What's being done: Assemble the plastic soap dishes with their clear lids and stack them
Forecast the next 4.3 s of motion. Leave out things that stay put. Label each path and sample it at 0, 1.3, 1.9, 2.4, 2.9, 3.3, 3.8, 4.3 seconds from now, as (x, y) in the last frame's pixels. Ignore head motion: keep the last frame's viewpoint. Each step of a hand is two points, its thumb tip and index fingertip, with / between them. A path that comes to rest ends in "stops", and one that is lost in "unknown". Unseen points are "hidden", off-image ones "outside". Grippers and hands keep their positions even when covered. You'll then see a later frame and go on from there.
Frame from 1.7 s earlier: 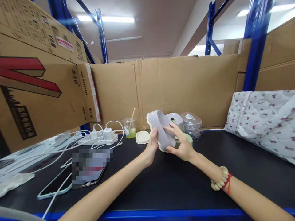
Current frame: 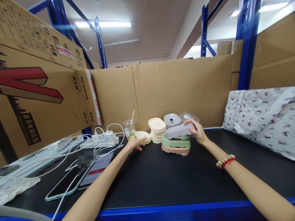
lilac slotted soap dish: (178, 131) (178, 134) (184, 134) (185, 115) (194, 108) (176, 116) (163, 132) (165, 137)
cream soap dish base: (143, 137) (144, 136) (144, 136) (144, 136) (144, 135) (158, 130) (152, 133) (165, 135)
left hand: (145, 139)/(142, 138) (170, 151)/(167, 134) (159, 142)/(162, 135) (138, 140)/(137, 138) (138, 133)/(139, 131) (159, 137)/(152, 129) (162, 133)/(155, 129) (158, 136)/(157, 129)
right hand: (187, 127)/(184, 126) (181, 144)/(176, 132) (189, 141)/(188, 137) (187, 121)/(187, 120) (195, 112)/(196, 113) (177, 124)/(180, 117) (160, 144)/(168, 125) (168, 133)/(166, 134)

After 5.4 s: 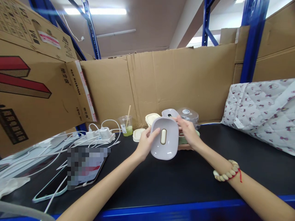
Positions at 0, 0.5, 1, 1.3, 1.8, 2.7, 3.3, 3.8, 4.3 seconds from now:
lilac slotted soap dish: (165, 139) (149, 128) (145, 125) (134, 138) (134, 156) (138, 145) (136, 157) (135, 155) (135, 149)
cream soap dish base: (164, 136) (145, 127) (139, 123) hidden hidden hidden (131, 153) (130, 152) (132, 147)
clear lid with sticker: (188, 114) (184, 113) (135, 119) (117, 133) (108, 173) (130, 138) (130, 149) (129, 147) (130, 144)
left hand: (160, 129)/(159, 130) (140, 124)/(146, 123) (135, 120)/(140, 120) (129, 130)/(128, 132) (125, 152)/(121, 147) (128, 139)/(132, 140) (131, 173)/(119, 158) (128, 169)/(118, 158) (126, 163)/(119, 144)
right hand: (177, 115)/(168, 120) (181, 118)/(185, 111) (147, 118)/(152, 110) (131, 141)/(136, 123) (141, 152)/(141, 144) (136, 153)/(138, 133) (138, 171)/(134, 147) (138, 169)/(132, 149) (136, 165)/(136, 143)

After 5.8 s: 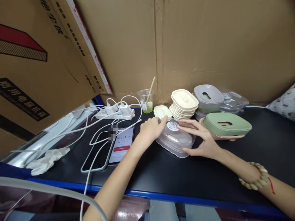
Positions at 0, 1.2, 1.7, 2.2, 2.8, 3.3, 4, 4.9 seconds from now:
lilac slotted soap dish: (175, 140) (177, 140) (172, 141) (165, 146) (150, 135) stops
cream soap dish base: (173, 139) (173, 139) (167, 139) hidden hidden (150, 132) stops
clear lid with sticker: (175, 137) (177, 138) (172, 138) (165, 144) (150, 133) (149, 130) stops
cream soap dish base: (185, 99) (185, 99) (185, 99) (185, 99) (185, 99) (185, 99) (185, 97) (183, 130)
left hand: (165, 118)/(160, 125) (167, 125)/(162, 127) (161, 121)/(159, 116) (170, 128)/(164, 120) (163, 123)/(167, 117) (181, 129)/(186, 126) (179, 113)/(173, 106) (176, 120)/(176, 120)
right hand: (180, 147)/(175, 128) (185, 155)/(175, 133) (181, 153)/(173, 131) (187, 148)/(177, 142) (188, 136)/(181, 128) (208, 114)/(203, 106) (200, 108)/(187, 109) (212, 108)/(203, 106)

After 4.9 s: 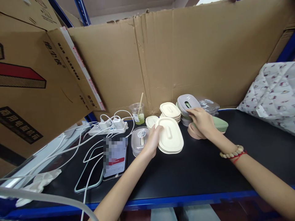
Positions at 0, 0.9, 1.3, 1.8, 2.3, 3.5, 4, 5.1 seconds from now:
lilac slotted soap dish: (140, 142) (140, 142) (140, 142) (140, 142) (140, 142) (140, 142) (140, 142) (146, 147)
clear lid with sticker: (140, 139) (140, 139) (140, 139) (140, 139) (140, 139) (140, 139) (140, 139) (146, 145)
cream soap dish base: (169, 135) (162, 122) (166, 129) (164, 129) (172, 136) (165, 124) (163, 124) (166, 141)
lilac slotted soap dish: (189, 104) (162, 124) (167, 130) (166, 131) (172, 139) (165, 126) (164, 125) (166, 141)
clear lid with sticker: (209, 106) (209, 106) (209, 106) (209, 106) (209, 106) (166, 123) (164, 123) (166, 139)
left hand: (162, 127)/(163, 127) (159, 118)/(155, 118) (166, 119)/(162, 120) (160, 119)/(160, 121) (167, 127)/(168, 127) (159, 119)/(158, 117) (157, 120)/(151, 119) (152, 125)/(148, 123)
right hand: (191, 114)/(184, 113) (172, 126)/(171, 114) (170, 126)/(167, 121) (178, 116)/(175, 113) (204, 108)/(212, 100) (171, 134)/(170, 118) (173, 129)/(172, 114) (167, 132)/(166, 134)

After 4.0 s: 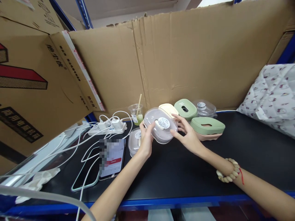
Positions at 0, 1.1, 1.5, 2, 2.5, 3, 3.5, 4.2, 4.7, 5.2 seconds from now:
lilac slotted soap dish: (136, 143) (143, 148) (139, 149) (139, 150) (141, 152) (137, 147) stops
clear lid with sticker: (136, 141) (143, 146) (139, 147) (139, 148) (141, 151) (137, 144) stops
cream soap dish base: (159, 125) (163, 142) (161, 145) stops
lilac slotted soap dish: (160, 126) (163, 143) (162, 146) (164, 146) (165, 149) (163, 148) stops
clear lid with sticker: (161, 125) (163, 141) (162, 143) (164, 143) (167, 146) (163, 146) stops
cream soap dish base: (152, 123) (152, 123) (152, 123) (152, 123) (152, 123) (156, 122) (155, 121) (152, 118) (158, 111) (161, 123)
left hand: (153, 122)/(148, 120) (149, 126)/(146, 124) (151, 132)/(145, 128) (151, 132)/(145, 128) (153, 131)/(148, 129) (153, 122)/(149, 119) unknown
right hand: (169, 131)/(169, 116) (164, 133)/(163, 135) (163, 139)/(164, 141) (163, 140)/(164, 138) (165, 140)/(161, 134) (168, 139)/(163, 134) (186, 118)/(180, 116) (179, 125)/(172, 117) (189, 118)/(184, 117) (188, 117)/(182, 117)

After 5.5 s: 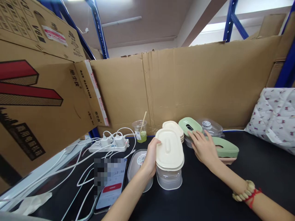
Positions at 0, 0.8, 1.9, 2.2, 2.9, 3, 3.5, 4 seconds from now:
cream soap dish base: (169, 149) hidden (177, 150) (171, 147) (180, 157) (182, 158) (183, 159) (178, 153)
green slotted soap dish: (190, 127) (190, 124) (177, 152) (172, 148) (184, 161) (186, 163) (188, 163) (180, 156)
right hand: (194, 139)/(187, 133) (186, 141)/(186, 135) (182, 149)/(176, 144) (202, 126)/(192, 124) (208, 135)/(215, 121) (207, 135)/(213, 123) (207, 134)/(210, 126) (206, 133)/(206, 126)

